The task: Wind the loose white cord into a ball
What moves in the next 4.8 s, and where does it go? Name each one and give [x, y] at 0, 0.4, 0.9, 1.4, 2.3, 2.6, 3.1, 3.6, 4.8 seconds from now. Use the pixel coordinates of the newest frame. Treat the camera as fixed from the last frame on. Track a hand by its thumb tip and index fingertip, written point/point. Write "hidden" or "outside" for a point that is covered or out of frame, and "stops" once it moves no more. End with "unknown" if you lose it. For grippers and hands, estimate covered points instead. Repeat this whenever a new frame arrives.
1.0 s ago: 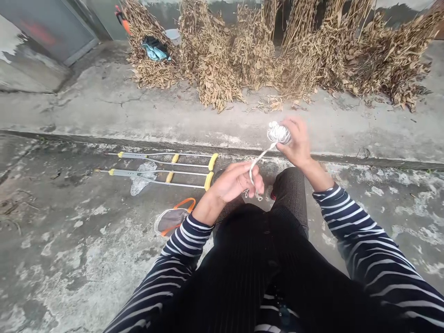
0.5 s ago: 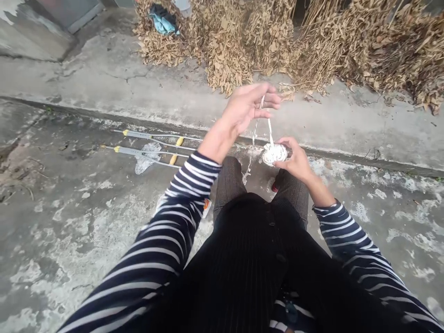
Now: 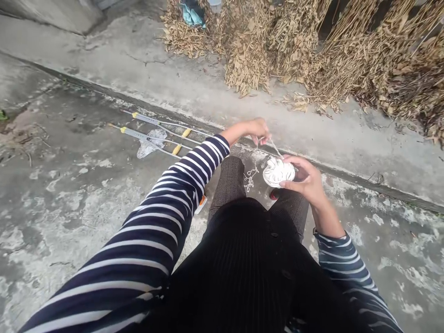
ball of white cord: [279, 172] [282, 169] [299, 168] [318, 155] [405, 139] outside [309, 148] [299, 165] outside
left hand: [272, 140]/[268, 140] [285, 158]/[289, 153] [269, 148]/[267, 152] [277, 149]/[282, 142] [268, 150]/[267, 153] [274, 144]/[274, 145] [304, 144]/[308, 136] [297, 146]/[296, 150] [276, 123]/[267, 124]
right hand: [279, 184]/[285, 164] [283, 180]/[287, 156] [303, 181]/[308, 155] [322, 166]/[331, 140] [436, 143]/[425, 104] unknown

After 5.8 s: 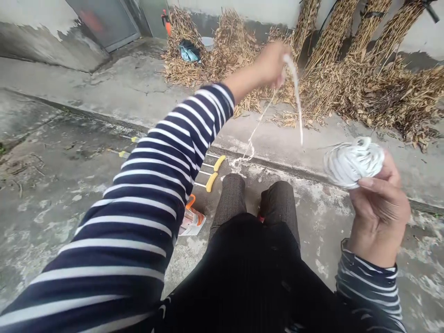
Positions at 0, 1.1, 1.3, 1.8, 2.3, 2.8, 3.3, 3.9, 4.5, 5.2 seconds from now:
ball of white cord: [355, 163] [297, 164] [296, 166] [281, 161] [284, 159] [286, 155] [332, 135] [297, 163] [281, 168] [287, 163]
left hand: [287, 56]/[284, 72] [292, 145]/[287, 149] [289, 138]/[283, 143] [282, 142]/[271, 149] [278, 159]/[280, 147] [267, 143]/[268, 149] [252, 159]/[254, 158] [288, 157]/[289, 159] [274, 146]/[263, 152] [271, 153]/[267, 152]
right hand: [353, 179]/[368, 148] [305, 175]/[301, 149] [302, 177]/[298, 149] [288, 172]/[284, 146] [285, 169]/[290, 148] [284, 164]/[288, 141] [328, 136]/[332, 116] [301, 170]/[298, 150] [284, 181]/[282, 155] [292, 174]/[290, 152]

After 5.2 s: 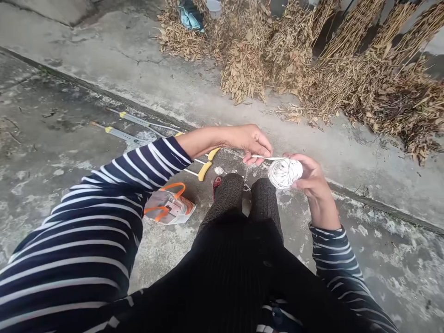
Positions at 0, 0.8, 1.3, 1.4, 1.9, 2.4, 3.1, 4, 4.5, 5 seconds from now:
ball of white cord: [284, 173] [287, 168] [281, 171] [281, 167] [302, 141] [298, 126] [342, 115] [309, 135] [307, 157] [295, 166]
left hand: [269, 160]/[265, 157] [267, 154]/[256, 156] [267, 135]/[261, 142] [271, 146]/[264, 151] [284, 161]/[282, 165] [288, 134]/[282, 142] [256, 147]/[256, 144] [302, 127]/[305, 126] [301, 135]/[302, 137] [282, 143]/[280, 148]
right hand: [288, 187]/[290, 160] [288, 181]/[294, 157] [284, 185]/[287, 160] [283, 182]/[287, 156] [303, 154]/[315, 127] [301, 136]/[309, 113] [357, 118]/[360, 98] [315, 143]/[309, 121] [314, 169]/[312, 137] [295, 181]/[297, 152]

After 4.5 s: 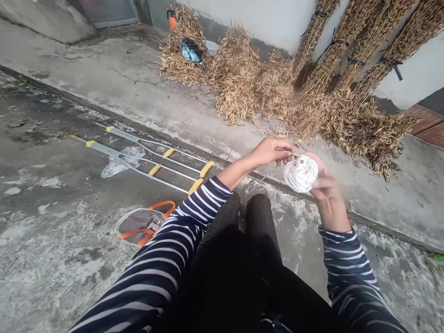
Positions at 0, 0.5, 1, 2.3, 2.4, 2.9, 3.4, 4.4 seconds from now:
ball of white cord: [301, 173] [292, 181] [287, 183] [301, 186] [302, 186] [297, 184] [301, 182] [298, 180]
left hand: [294, 155]/[295, 157] [279, 161]/[278, 166] [275, 164]/[276, 169] [265, 139]/[284, 150] [267, 141]/[286, 151] [289, 171]/[286, 173] [268, 160]/[264, 165] [283, 172]/[283, 174]
right hand: [309, 184]/[304, 157] [293, 194]/[293, 169] [288, 198]/[291, 175] [306, 202]/[307, 176] [307, 201]/[308, 175] [301, 198]/[305, 174] [307, 196]/[311, 169] [303, 196]/[304, 167]

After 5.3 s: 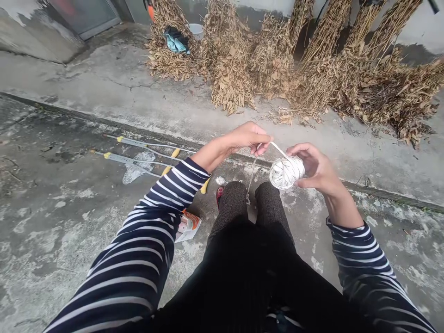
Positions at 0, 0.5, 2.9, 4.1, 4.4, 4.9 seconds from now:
ball of white cord: [287, 172] [294, 157] [391, 30] [267, 160] [266, 166] [274, 162]
left hand: [275, 139]/[267, 145] [279, 155]/[279, 160] [244, 150]/[249, 146] [269, 164]/[267, 157] [261, 166]/[262, 166] [270, 170]/[266, 173]
right hand: [290, 185]/[290, 156] [296, 170]/[297, 145] [355, 45]/[358, 34] [270, 169]/[272, 152] [271, 175]/[271, 158] [278, 170]/[278, 155]

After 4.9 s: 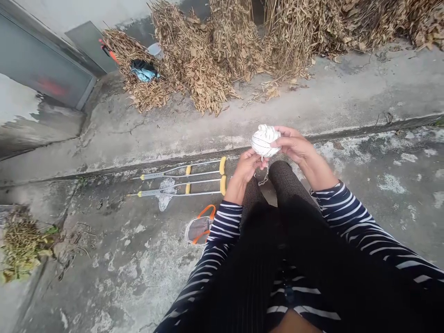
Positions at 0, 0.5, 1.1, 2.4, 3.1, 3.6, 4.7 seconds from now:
ball of white cord: [266, 141] [265, 142] [259, 128] [253, 125] [259, 121] [265, 151] [281, 142]
left hand: [266, 150]/[264, 154] [260, 154]/[261, 155] [262, 161]/[263, 167] [255, 149]/[257, 159] [253, 156]/[253, 165] [239, 139]/[246, 146] [250, 153]/[250, 145]
right hand: [269, 146]/[266, 132] [271, 149]/[264, 134] [256, 138]/[262, 120] [254, 135]/[254, 117] [258, 132]/[259, 114] [269, 160]/[260, 147] [278, 154]/[279, 138]

